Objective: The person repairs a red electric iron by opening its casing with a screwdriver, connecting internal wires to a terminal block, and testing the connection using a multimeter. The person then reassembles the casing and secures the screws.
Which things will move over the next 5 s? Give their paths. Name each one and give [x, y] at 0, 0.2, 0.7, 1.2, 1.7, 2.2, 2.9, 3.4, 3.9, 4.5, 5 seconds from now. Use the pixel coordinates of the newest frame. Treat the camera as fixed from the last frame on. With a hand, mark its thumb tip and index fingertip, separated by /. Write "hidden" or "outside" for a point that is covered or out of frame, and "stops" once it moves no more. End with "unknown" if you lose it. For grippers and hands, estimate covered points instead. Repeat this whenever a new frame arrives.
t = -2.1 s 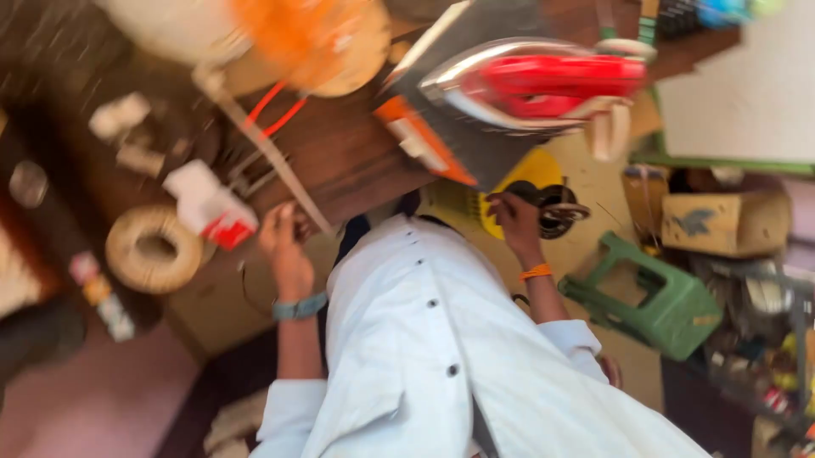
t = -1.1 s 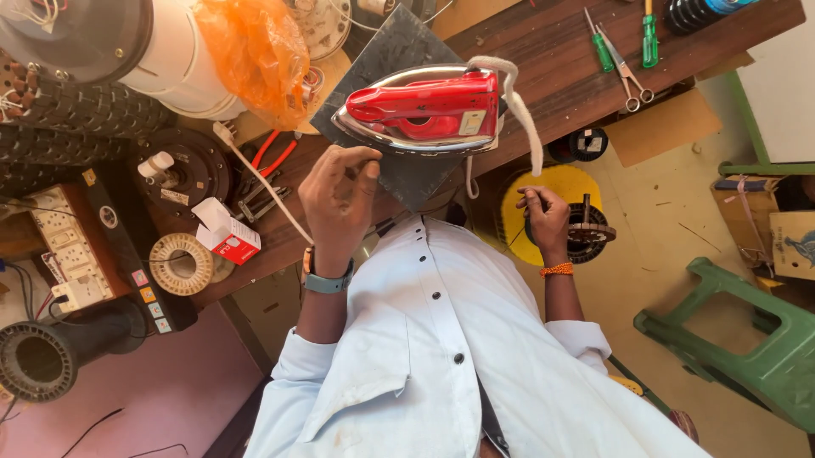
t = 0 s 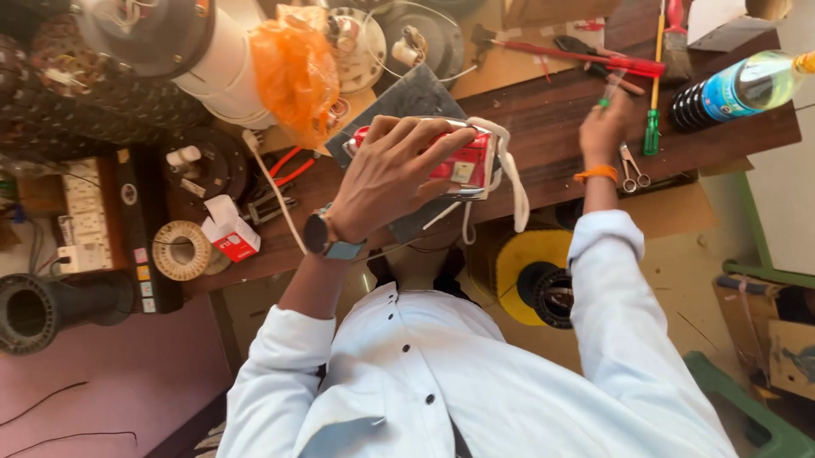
red electric iron: [427, 155] [431, 146] [400, 146] [395, 158] [407, 183] [391, 192] [391, 190] [398, 193] [408, 191] [380, 169] [370, 158]
short green-handled screwdriver: [610, 92] [600, 174] [459, 199] [496, 271] [525, 297] [478, 256] [423, 247] [446, 247] [447, 261] [456, 218] [422, 193]
cream terminal block: [462, 172] [465, 154] [413, 154] [426, 166] hidden hidden hidden hidden hidden [393, 161] [387, 161]
left hand: [459, 184]/[467, 130] [455, 160]/[452, 111] [392, 157]/[401, 99] [426, 115]/[445, 95] [426, 110]/[435, 126] [385, 139]/[396, 139] [396, 155]/[388, 149] [394, 166]/[389, 156] [402, 152]/[401, 140] [383, 187]/[397, 106] [377, 150]/[365, 110]
right hand: [604, 88]/[615, 66] [617, 168]/[611, 147] [470, 204]/[462, 190] [505, 265]/[492, 262] [535, 288]/[519, 282] [444, 258]/[471, 250] [372, 235]/[444, 202] [401, 239]/[450, 217] [409, 254]/[456, 221] [445, 227]/[456, 210] [408, 189]/[415, 177]

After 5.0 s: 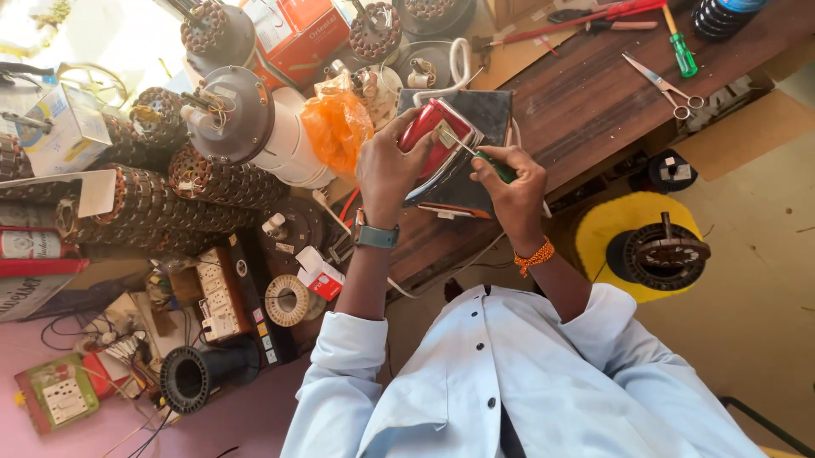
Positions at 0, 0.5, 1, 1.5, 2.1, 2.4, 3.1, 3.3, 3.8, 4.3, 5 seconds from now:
short green-handled screwdriver: [490, 162] [491, 150] [491, 145] [482, 150] [480, 149] [482, 154] [482, 153] [467, 152] [490, 165] [477, 163] [461, 160]
left hand: [436, 133]/[417, 107] [443, 129]/[420, 111] [449, 129]/[425, 112] [451, 137]/[431, 112] [452, 134]/[428, 110] [448, 131]/[427, 107] [442, 134]/[422, 107] [435, 133]/[422, 109] [437, 144]/[439, 97] [444, 138]/[437, 106] [446, 144]/[440, 100]
right hand: [475, 160]/[478, 149] [479, 147]/[486, 138] [481, 138]/[491, 151] [465, 150]/[491, 151] [461, 149]/[496, 149] [464, 151]/[496, 163] [480, 137]/[496, 159] [443, 155]/[471, 135] [482, 159]/[491, 163] [481, 153]/[481, 171] [441, 168]/[468, 153]

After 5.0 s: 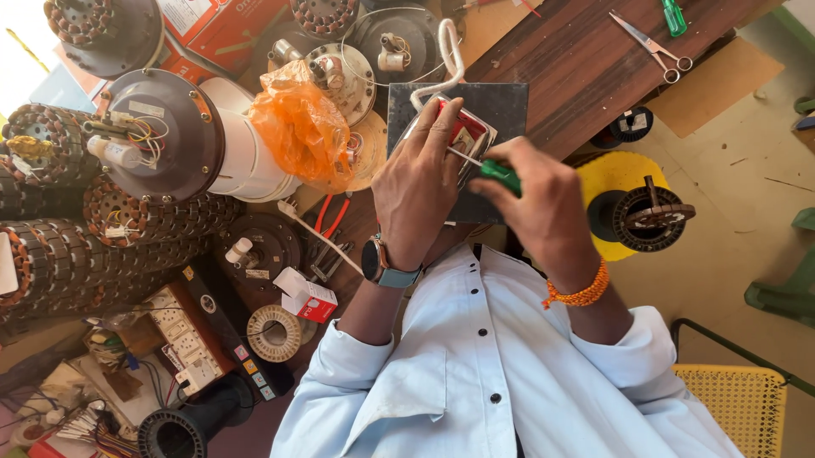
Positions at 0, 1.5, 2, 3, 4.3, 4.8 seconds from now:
red electric iron: [458, 137] [453, 144] [463, 135] [455, 164] [446, 143] [448, 138]
short green-handled screwdriver: [490, 170] [487, 160] [602, 99] [531, 146] hidden [520, 124]
left hand: [460, 148]/[453, 97] [455, 149]/[451, 90] [463, 159]/[480, 106] [444, 168]/[428, 102] [447, 149]/[445, 71] [454, 145]/[432, 60]
right hand: [469, 183]/[495, 159] [462, 138]/[474, 128] [579, 90]/[583, 93] [538, 148]/[520, 134] [489, 112]/[496, 110] [472, 151]/[485, 93]

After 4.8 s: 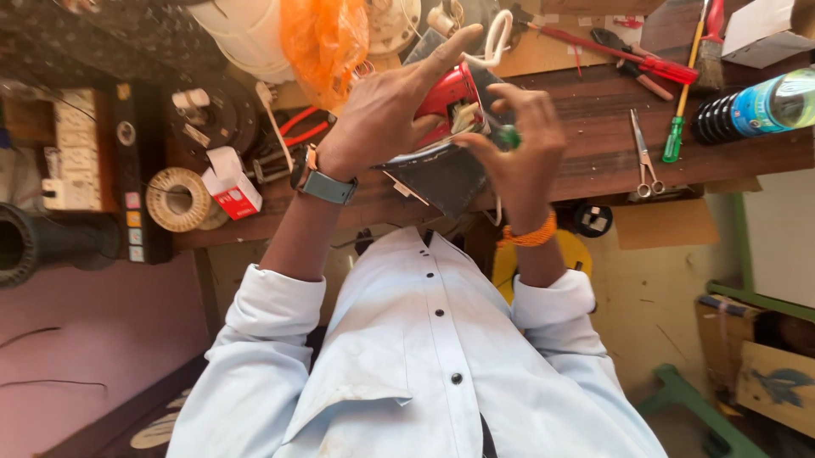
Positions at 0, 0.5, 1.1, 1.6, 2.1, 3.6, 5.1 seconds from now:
red electric iron: [439, 108] [445, 121] [448, 120] [455, 121] [460, 118] [428, 132] [432, 129]
short green-handled screwdriver: [504, 135] [545, 160] [515, 162] [536, 182] [523, 176] [461, 192] [466, 199]
cream terminal block: [466, 118] [488, 155] [489, 158] [500, 168] [483, 165] [452, 174] [456, 182]
left hand: [441, 121]/[467, 24] [459, 140]/[487, 61] [458, 140]/[488, 54] [469, 139]/[497, 55] [470, 140]/[478, 11] [430, 142]/[432, 27] [445, 144]/[461, 82]
right hand: [452, 133]/[492, 88] [514, 151]/[505, 145] [470, 153]/[498, 138] [490, 164]/[504, 162] [479, 165]/[489, 163] [436, 168]/[453, 157] [444, 177]/[464, 172]

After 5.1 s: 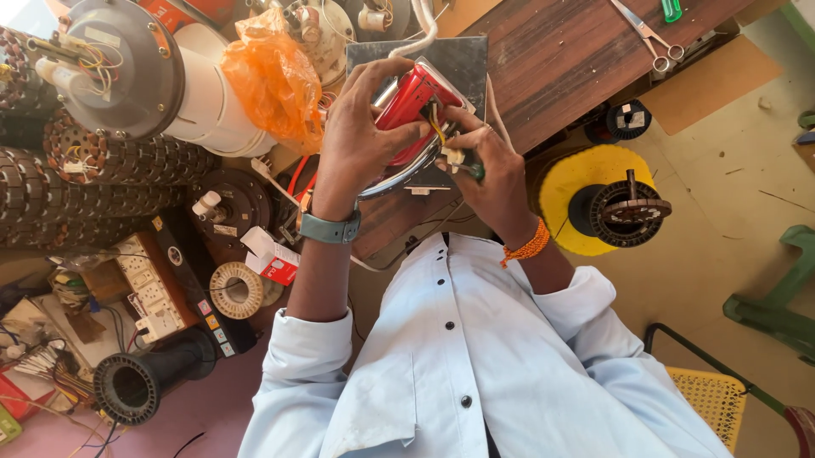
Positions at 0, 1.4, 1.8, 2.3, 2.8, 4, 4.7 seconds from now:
red electric iron: [405, 121] [397, 113] [398, 114] [396, 106] [397, 114] [382, 113] [382, 113]
short green-handled screwdriver: [470, 168] [467, 172] [467, 172] [445, 197] [490, 161] [546, 149] [551, 142]
cream terminal block: [452, 156] [442, 145] [439, 149] [412, 170] [446, 147] [466, 126] [457, 144]
left hand: [425, 128]/[409, 64] [414, 124]/[390, 53] [412, 123]/[396, 58] [392, 127]/[398, 56] [412, 122]/[402, 61] [464, 147]/[477, 119] [445, 157]/[456, 129]
right hand: [439, 158]/[455, 143] [436, 166]/[436, 125] [437, 170]/[431, 129] [427, 204]/[414, 153] [443, 176]/[463, 135] [548, 150]/[556, 118] [536, 148]/[543, 131]

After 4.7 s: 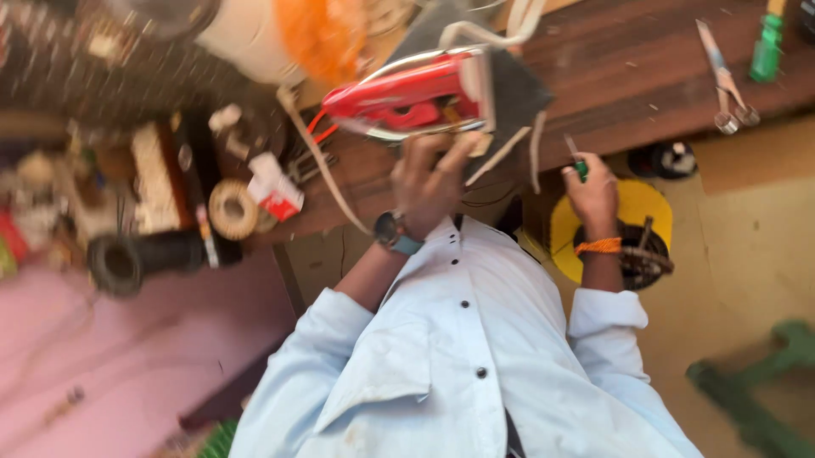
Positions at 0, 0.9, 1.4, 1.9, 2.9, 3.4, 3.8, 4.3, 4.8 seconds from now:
short green-handled screwdriver: [579, 164] hidden hidden [597, 88] [597, 88] [597, 88] [597, 88] [597, 88] hidden
red test lead wire: hidden hidden [291, 306] [291, 306] [385, 309] [337, 317] [275, 298] [300, 322] [257, 302]
left hand: [461, 151]/[479, 129] [273, 264]/[276, 260] [347, 325]/[345, 317] [344, 349]/[341, 346] [404, 403]/[396, 399] [391, 401]/[384, 397] [305, 319]/[284, 311] [200, 355]/[210, 341] [98, 437]/[53, 429]
right hand: [565, 163]/[578, 148] [570, 195]/[566, 185] [463, 221]/[456, 220] [439, 263]/[442, 263] [413, 300]/[404, 293] [343, 299]/[339, 298] [278, 306]/[264, 294] [380, 305]/[381, 301] [440, 295]/[456, 291]

